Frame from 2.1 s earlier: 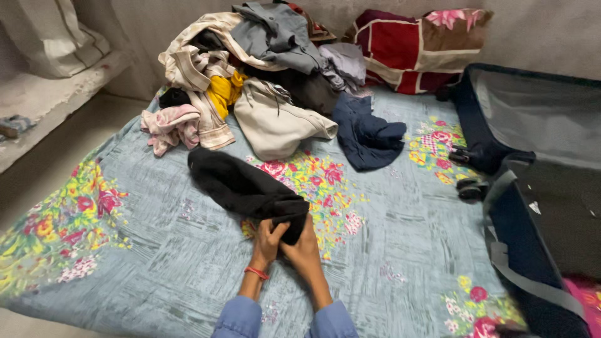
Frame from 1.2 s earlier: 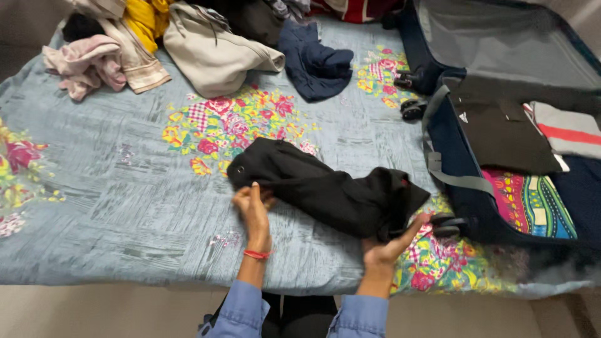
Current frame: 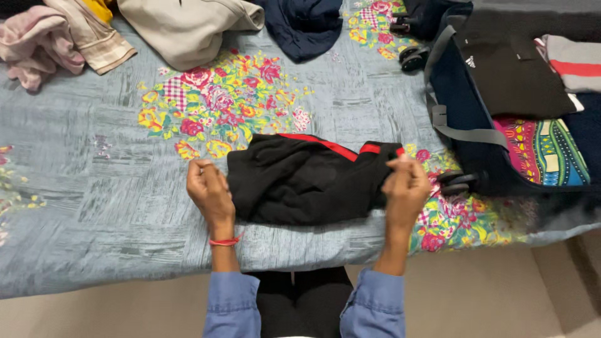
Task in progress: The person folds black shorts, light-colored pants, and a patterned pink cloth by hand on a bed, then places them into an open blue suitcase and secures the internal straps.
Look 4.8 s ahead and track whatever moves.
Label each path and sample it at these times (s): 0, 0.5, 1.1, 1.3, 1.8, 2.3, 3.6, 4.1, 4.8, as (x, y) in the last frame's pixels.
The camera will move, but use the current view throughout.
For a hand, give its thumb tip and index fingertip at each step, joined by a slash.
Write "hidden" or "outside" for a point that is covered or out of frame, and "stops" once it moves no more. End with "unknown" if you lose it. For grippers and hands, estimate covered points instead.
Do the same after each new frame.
black shorts with red stripes: (310, 180) (315, 188) (304, 186) (302, 188) (327, 221) (304, 116) (301, 154) (296, 151) (290, 147)
left hand: (211, 162)/(215, 171) (260, 179)/(234, 158) (238, 174)/(224, 174) (230, 179)/(211, 182) (229, 203)/(191, 213) (260, 99)/(205, 59) (179, 177)/(184, 175) (221, 165)/(198, 166) (191, 116)/(174, 115)
right hand: (405, 159)/(391, 169) (315, 171)/(322, 156) (322, 178)/(335, 165) (347, 179)/(347, 174) (425, 179)/(472, 167) (378, 90)/(437, 47) (445, 179)/(430, 175) (390, 170)/(393, 176) (369, 173)/(378, 172)

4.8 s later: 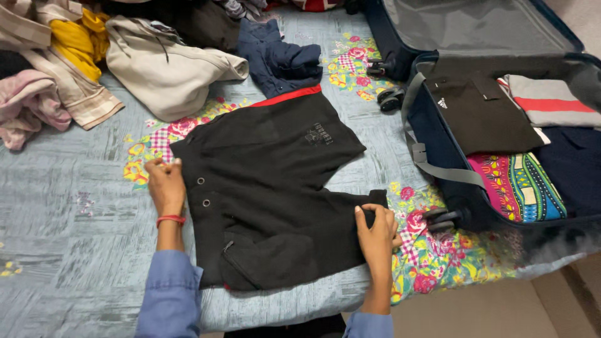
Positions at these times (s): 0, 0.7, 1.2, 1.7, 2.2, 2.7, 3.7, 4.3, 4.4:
black shorts with red stripes: (277, 188) (273, 195) (275, 202) (281, 196) (288, 199) (270, 159) (266, 151) (269, 158) (268, 161)
left hand: (177, 163)/(160, 163) (196, 236)/(194, 236) (209, 239)/(188, 219) (200, 266)/(200, 263) (212, 291)/(212, 262) (178, 178)/(176, 180) (239, 215)/(205, 182) (220, 206)/(182, 202) (227, 211)/(193, 200)
right hand: (357, 210)/(365, 207) (387, 224)/(400, 223) (395, 227)/(386, 224) (401, 223)/(407, 228) (439, 217)/(455, 218) (379, 108)/(380, 98) (341, 145)/(358, 136) (355, 166)/(356, 162) (353, 170)/(355, 166)

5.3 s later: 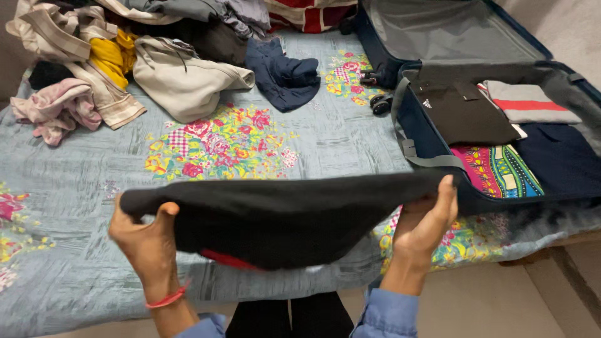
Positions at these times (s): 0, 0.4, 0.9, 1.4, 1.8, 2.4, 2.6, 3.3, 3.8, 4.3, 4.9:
black shorts with red stripes: (286, 216) (298, 177) (285, 152) (271, 179) (270, 179) (267, 184) (274, 195) (274, 192) (276, 196) (278, 200) (291, 117)
left hand: (178, 200)/(160, 199) (141, 177)/(130, 160) (159, 106)/(159, 119) (158, 205)/(165, 206) (203, 200)/(190, 203) (176, 223)/(172, 226) (178, 231)/(170, 229) (183, 208)/(177, 205) (208, 247)/(194, 214) (157, 215)/(113, 202) (166, 104)/(156, 97)
right hand: (452, 179)/(440, 173) (483, 159)/(476, 159) (427, 95)/(433, 94) (386, 189)/(381, 204) (337, 166)/(336, 175) (366, 176)/(366, 175) (376, 200)/(372, 203) (367, 203)/(374, 214) (367, 241)/(365, 212) (443, 183)/(448, 182) (434, 116)/(435, 109)

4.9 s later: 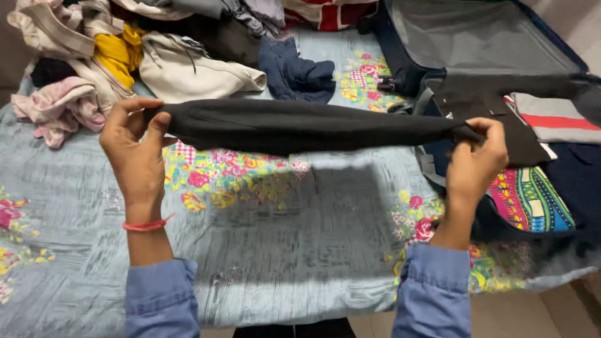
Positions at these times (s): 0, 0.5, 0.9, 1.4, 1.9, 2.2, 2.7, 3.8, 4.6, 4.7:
black shorts with red stripes: (305, 127) (299, 205) (300, 220) (296, 226) (307, 224) (311, 235) (304, 228) (293, 209) (304, 208) (301, 202)
left hand: (167, 112)/(156, 105) (201, 224)/(192, 217) (200, 225)/(182, 217) (234, 201)/(223, 185) (243, 255)/(243, 241) (262, 297)/(262, 288) (230, 200)/(214, 191) (248, 260)/(244, 245) (216, 199)/(215, 199) (215, 179)/(213, 181)
right hand: (464, 129)/(466, 121) (417, 244)/(408, 233) (416, 227)/(407, 211) (343, 169)/(323, 148) (413, 217)/(408, 201) (426, 242)/(424, 229) (380, 179)/(379, 157) (370, 222)/(376, 212) (378, 179)/(381, 179) (365, 160)/(370, 158)

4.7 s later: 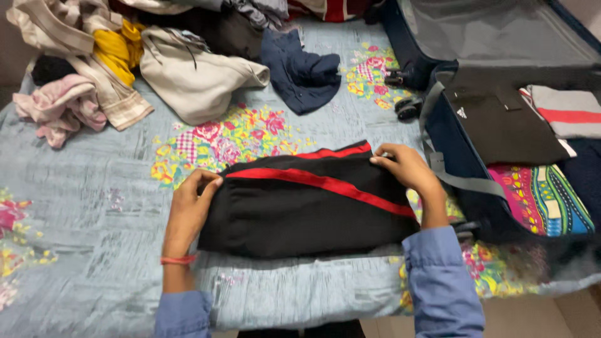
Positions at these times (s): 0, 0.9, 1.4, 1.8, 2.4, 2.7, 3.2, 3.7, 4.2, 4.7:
black shorts with red stripes: (305, 205) (299, 204) (302, 207) (296, 206) (297, 202) (300, 205) (297, 204) (293, 200) (294, 201) (290, 203)
left hand: (218, 181)/(216, 182) (214, 208)/(201, 213) (205, 220)/(197, 227) (203, 219)/(197, 224) (204, 215)/(199, 222) (212, 176)/(194, 167) (218, 170)/(213, 167) (211, 167)/(193, 159) (222, 209)/(203, 210) (206, 218)/(214, 203)
right hand: (373, 161)/(377, 160) (395, 223)/(401, 224) (414, 239)/(417, 231) (386, 202)/(390, 195) (382, 162)/(387, 159) (358, 171)/(365, 165) (367, 150)/(373, 151) (362, 201)/(377, 183) (344, 197)/(372, 182) (257, 244)/(275, 204)

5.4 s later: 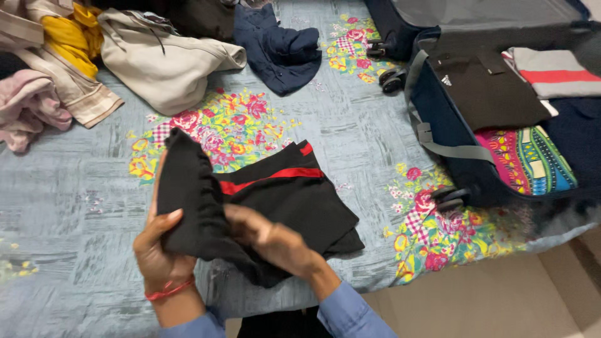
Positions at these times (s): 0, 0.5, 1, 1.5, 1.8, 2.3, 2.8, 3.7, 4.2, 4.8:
black shorts with red stripes: (258, 211) (295, 212) (287, 208) (286, 207) (286, 206) (285, 207) (283, 211) (292, 205) (285, 215) (284, 215)
left hand: (181, 215)/(172, 159) (265, 184)/(238, 155) (295, 203)/(260, 173) (281, 201)/(265, 172) (283, 202)/(265, 174) (294, 204)/(263, 174) (295, 203)/(267, 176) (238, 199)/(251, 198) (229, 197)/(240, 191) (250, 201)/(254, 191)
right hand: (262, 233)/(227, 211) (326, 180)/(290, 170) (333, 182)/(304, 178) (278, 200)/(287, 168) (279, 200)/(286, 169) (299, 196)/(329, 175) (307, 204)/(309, 185) (252, 277)/(252, 237) (303, 234)/(306, 209) (341, 190)/(311, 193)

